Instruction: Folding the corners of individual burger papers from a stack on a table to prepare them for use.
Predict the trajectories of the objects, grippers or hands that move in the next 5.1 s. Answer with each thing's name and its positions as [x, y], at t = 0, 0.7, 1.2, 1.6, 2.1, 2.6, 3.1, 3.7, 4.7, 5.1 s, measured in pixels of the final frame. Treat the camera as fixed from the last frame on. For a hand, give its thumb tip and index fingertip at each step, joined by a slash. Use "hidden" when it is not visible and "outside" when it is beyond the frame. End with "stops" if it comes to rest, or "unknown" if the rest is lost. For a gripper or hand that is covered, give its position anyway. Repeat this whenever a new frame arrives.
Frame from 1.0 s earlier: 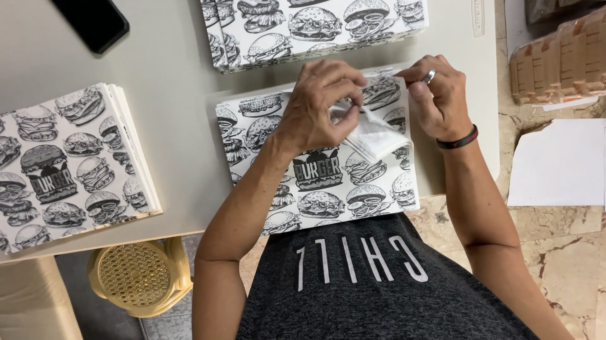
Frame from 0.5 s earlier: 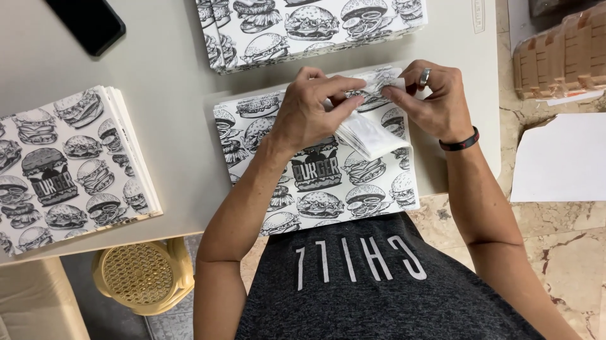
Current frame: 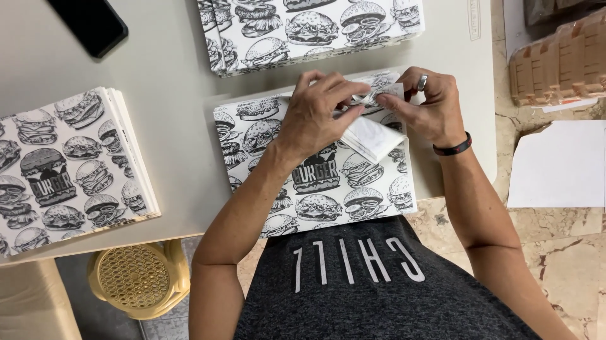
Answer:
left hand: [361, 107]/[369, 92] [358, 120]/[351, 125] [361, 109]/[359, 102] [358, 115]/[356, 115] [357, 91]/[365, 80] [363, 104]/[346, 121] [359, 107]/[346, 113] [353, 99]/[344, 110] [355, 94]/[348, 108] [358, 99]/[342, 113]
right hand: [382, 97]/[400, 104] [390, 91]/[407, 103] [383, 101]/[398, 109] [389, 94]/[398, 101] [411, 98]/[383, 105] [401, 104]/[395, 69] [399, 109]/[388, 78] [417, 103]/[398, 78] [419, 102]/[399, 76] [406, 106]/[386, 82]

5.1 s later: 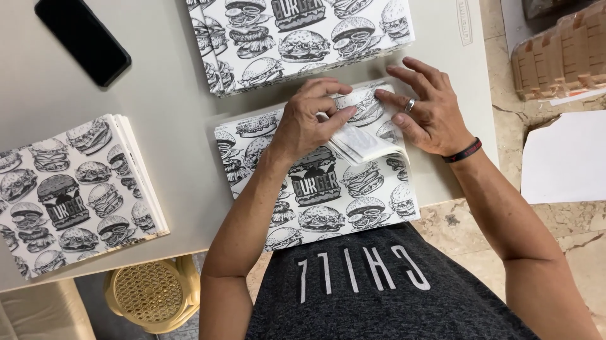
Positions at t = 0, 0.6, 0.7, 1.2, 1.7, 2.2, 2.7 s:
left hand: [351, 112]/[336, 126] [348, 111]/[337, 126] [351, 111]/[336, 124] [349, 110]/[338, 107] [350, 109]/[337, 122] [350, 111]/[340, 102] [349, 111]/[339, 123]
right hand: [397, 118]/[377, 95] [404, 112]/[385, 91] [402, 113]/[385, 93] [408, 114]/[389, 81] [399, 114]/[381, 94] [412, 111]/[391, 81] [403, 110]/[386, 93]

